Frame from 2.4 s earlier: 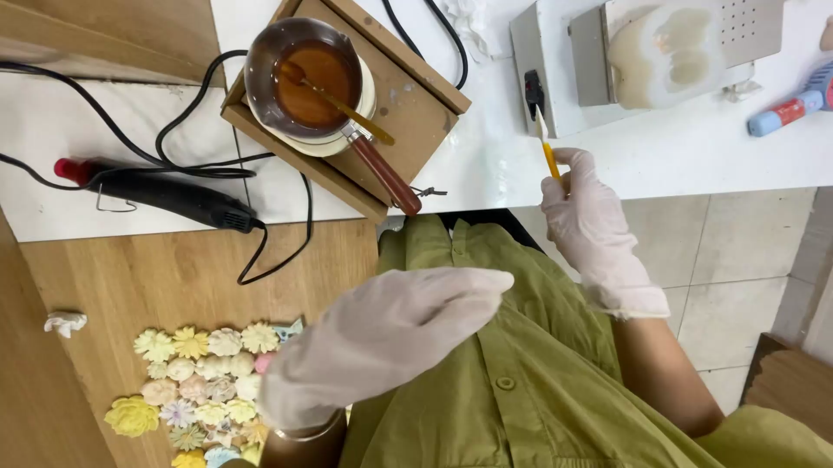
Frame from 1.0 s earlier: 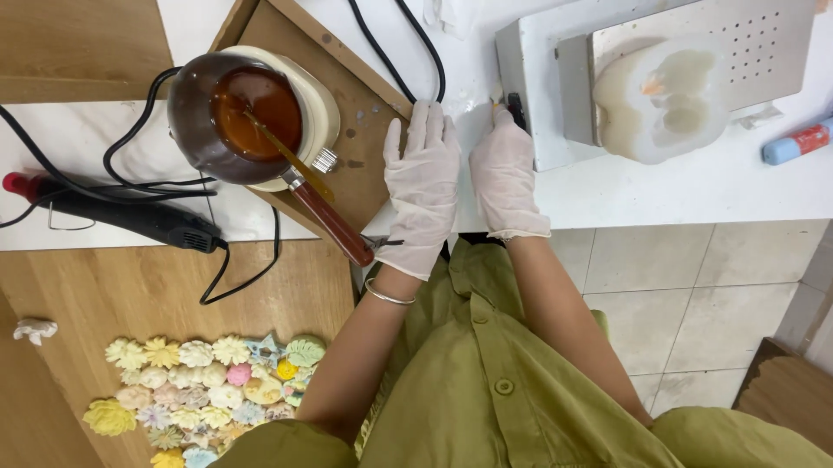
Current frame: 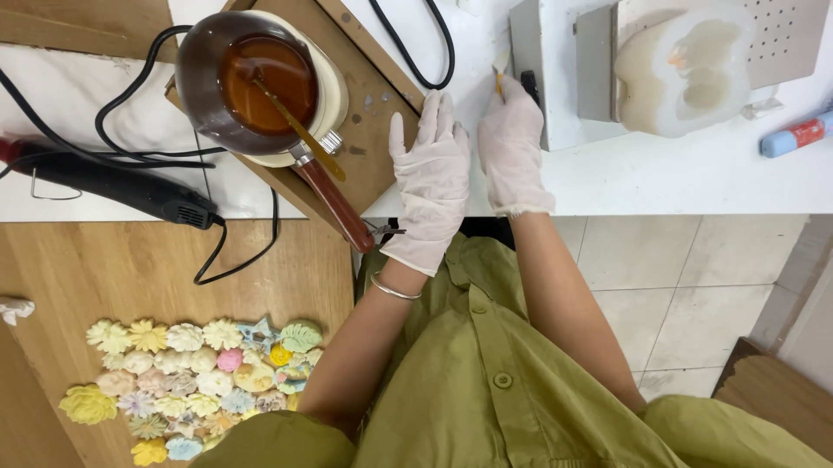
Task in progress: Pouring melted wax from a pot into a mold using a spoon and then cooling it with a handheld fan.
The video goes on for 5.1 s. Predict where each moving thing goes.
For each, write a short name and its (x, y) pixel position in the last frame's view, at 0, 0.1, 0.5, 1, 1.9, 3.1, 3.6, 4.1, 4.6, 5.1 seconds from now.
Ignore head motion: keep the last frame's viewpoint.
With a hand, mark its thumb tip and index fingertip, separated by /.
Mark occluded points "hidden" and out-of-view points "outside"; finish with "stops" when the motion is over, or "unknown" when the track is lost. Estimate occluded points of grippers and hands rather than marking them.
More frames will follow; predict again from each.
yellow-handled scraper knife: (500, 86) (501, 108) (500, 71) (488, 56) (479, 51) (475, 133) (462, 97) (490, 67) (473, 81) (480, 101)
left hand: (456, 142)/(452, 126) (456, 145)/(454, 126) (458, 173)/(463, 154) (468, 182)/(467, 165) (479, 182)/(471, 154) (457, 196)/(445, 152) (465, 200)/(446, 153) (518, 129)/(467, 96) (503, 103)/(470, 93) (502, 104)/(464, 89)
right hand: (502, 100)/(506, 77) (501, 116)/(506, 99) (495, 90)/(498, 80) (487, 71)/(488, 52) (485, 76)/(487, 64) (472, 139)/(477, 124) (464, 112)/(467, 96) (479, 98)/(490, 86) (465, 107)/(482, 103) (485, 105)/(482, 95)

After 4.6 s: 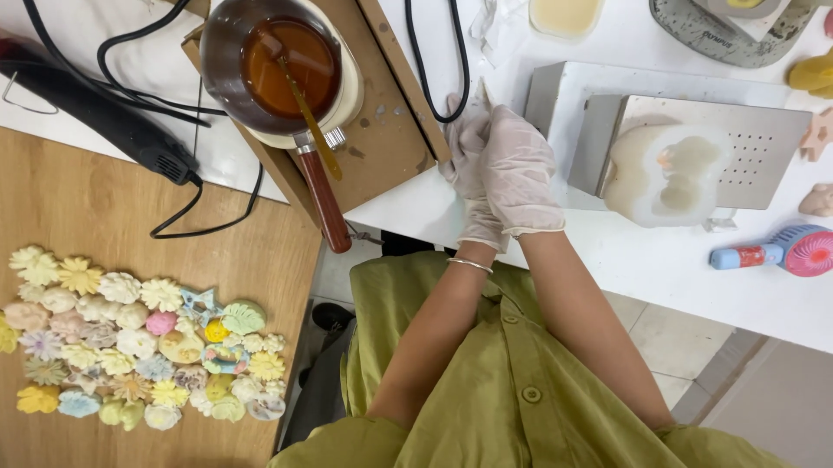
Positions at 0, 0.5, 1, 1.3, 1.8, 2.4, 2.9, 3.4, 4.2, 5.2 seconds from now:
yellow-handled scraper knife: (489, 109) (492, 130) (491, 155) (349, 125) (342, 113) (298, 136) (526, 142) (499, 98) (494, 96) (480, 146)
left hand: (508, 138)/(481, 119) (510, 138)/(479, 114) (465, 162)/(436, 120) (301, 174)/(255, 88) (219, 181)/(232, 89) (92, 154)/(194, 58) (390, 261)/(408, 206) (463, 274)/(420, 252) (501, 183)/(464, 129) (495, 190)/(480, 144)
right hand: (477, 131)/(493, 132) (496, 134)/(495, 124) (505, 178)/(495, 131) (364, 156)/(353, 117) (370, 144)/(346, 99) (367, 172)/(319, 118) (527, 162)/(528, 148) (498, 126)/(498, 120) (493, 119)/(495, 99) (488, 158)/(488, 149)

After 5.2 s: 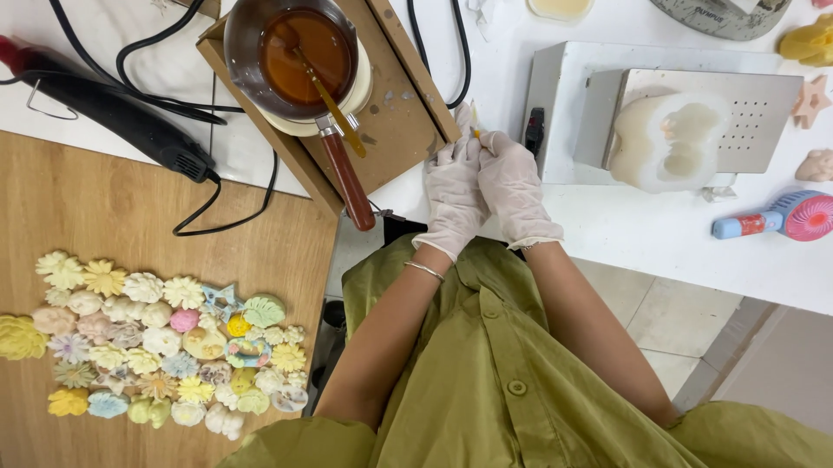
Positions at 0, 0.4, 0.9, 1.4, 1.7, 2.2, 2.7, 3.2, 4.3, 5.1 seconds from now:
yellow-handled scraper knife: (476, 135) (489, 141) (435, 124) (342, 129) (345, 134) (349, 131) (329, 111) (322, 131) (346, 129) (354, 74)
left hand: (494, 178)/(477, 133) (501, 171)/(486, 124) (397, 180)/(394, 146) (274, 99)/(321, 67) (283, 90)/(328, 75) (297, 56)/(339, 78) (284, 58)/(322, 51) (301, 56)/(331, 64) (284, 63)/(328, 51) (142, 45)/(301, 56)
right hand: (485, 146)/(484, 138) (495, 158)/(494, 141) (459, 154)/(432, 129) (366, 160)/(343, 144) (364, 169)/(348, 139) (364, 166)/(352, 128) (342, 151)/(332, 104) (341, 166)/(335, 134) (357, 168)/(356, 126) (369, 111)/(359, 89)

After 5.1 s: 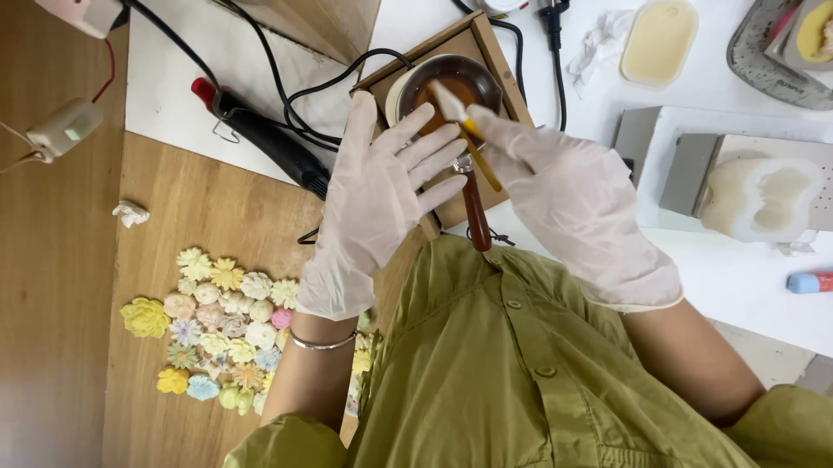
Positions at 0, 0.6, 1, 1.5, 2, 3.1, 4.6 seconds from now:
yellow-handled scraper knife: (472, 129) (479, 140) (604, 144) (558, 145) stops
long gold spoon: (476, 156) (476, 156) (476, 156) (476, 156) (476, 156) (541, 131) outside
steel pot with wooden handle: (450, 101) (450, 101) (450, 101) (450, 101) (450, 101) (464, 111) (452, 119)
left hand: (352, 103)/(431, 113) (442, 126)/(443, 92) (439, 132)/(428, 106) (443, 113)/(398, 50) (384, 152)/(369, 93) (484, 196)/(490, 211) (479, 199)/(487, 218)
right hand: (485, 156)/(476, 139) (506, 163)/(510, 137) (603, 166)/(624, 124) (577, 166)/(570, 162) (445, 262)/(451, 262) (568, 113)/(534, 123) outside

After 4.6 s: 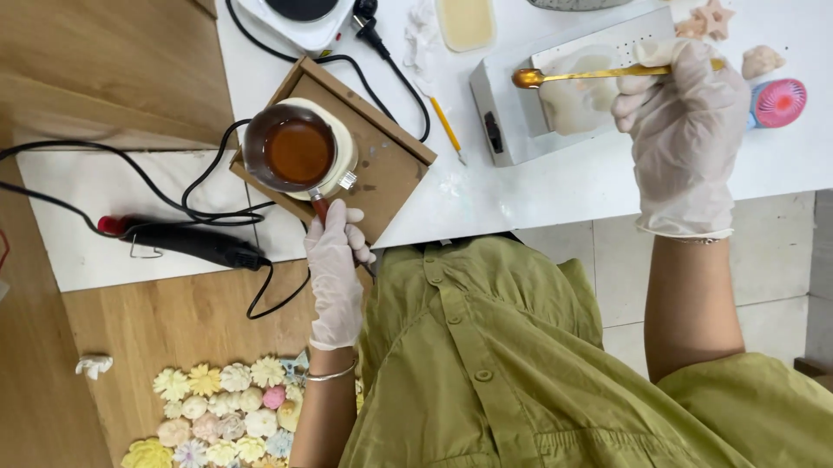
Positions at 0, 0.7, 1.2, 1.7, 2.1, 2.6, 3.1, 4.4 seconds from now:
long gold spoon: (612, 73) (668, 88) (439, 91) (307, 135) (320, 129) (435, 85) (652, 72) (316, 133)
steel pot with wooden handle: (289, 148) (285, 151) (264, 154) (275, 142) (269, 145) (267, 154) (266, 154) (281, 133)
left hand: (337, 203)/(356, 216) (335, 203)/(349, 214) (305, 211)/(322, 218) (314, 210)/(322, 214) (309, 209)/(320, 212) (309, 208)/(326, 218) (315, 204)/(331, 214) (322, 199)/(325, 203)
right hand: (703, 53)/(649, 75) (694, 83)/(681, 96) (524, 58)/(492, 80) (315, 90)/(311, 117) (352, 66)/(335, 98) (501, 15)/(462, 51) (747, 25)/(696, 36) (328, 84)/(321, 113)

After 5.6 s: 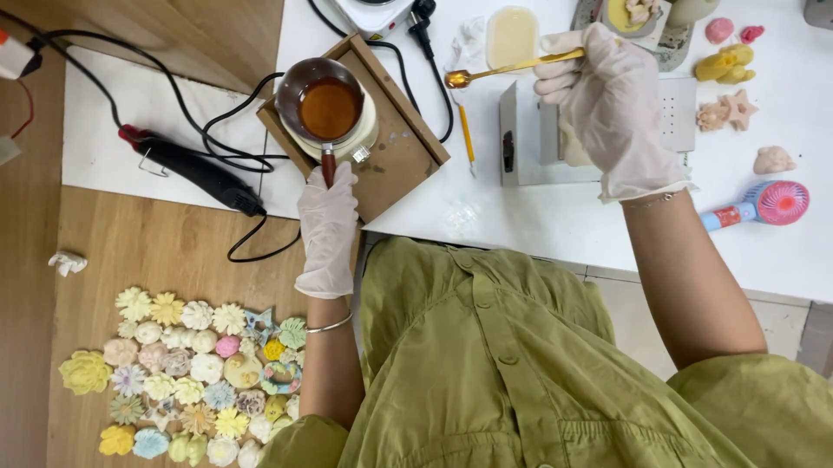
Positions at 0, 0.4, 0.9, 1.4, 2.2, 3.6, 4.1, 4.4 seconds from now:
long gold spoon: (523, 65) (678, 105) (667, 120) (523, 75) (366, 96) (690, 118) (676, 114) (691, 109)
right hand: (603, 26)/(560, 47) (782, 88)/(728, 93) (708, 124)/(711, 142) (605, 43)/(568, 63) (405, 48)/(381, 77) (789, 98)/(732, 106) (723, 88)/(689, 110) (756, 83)/(712, 104)

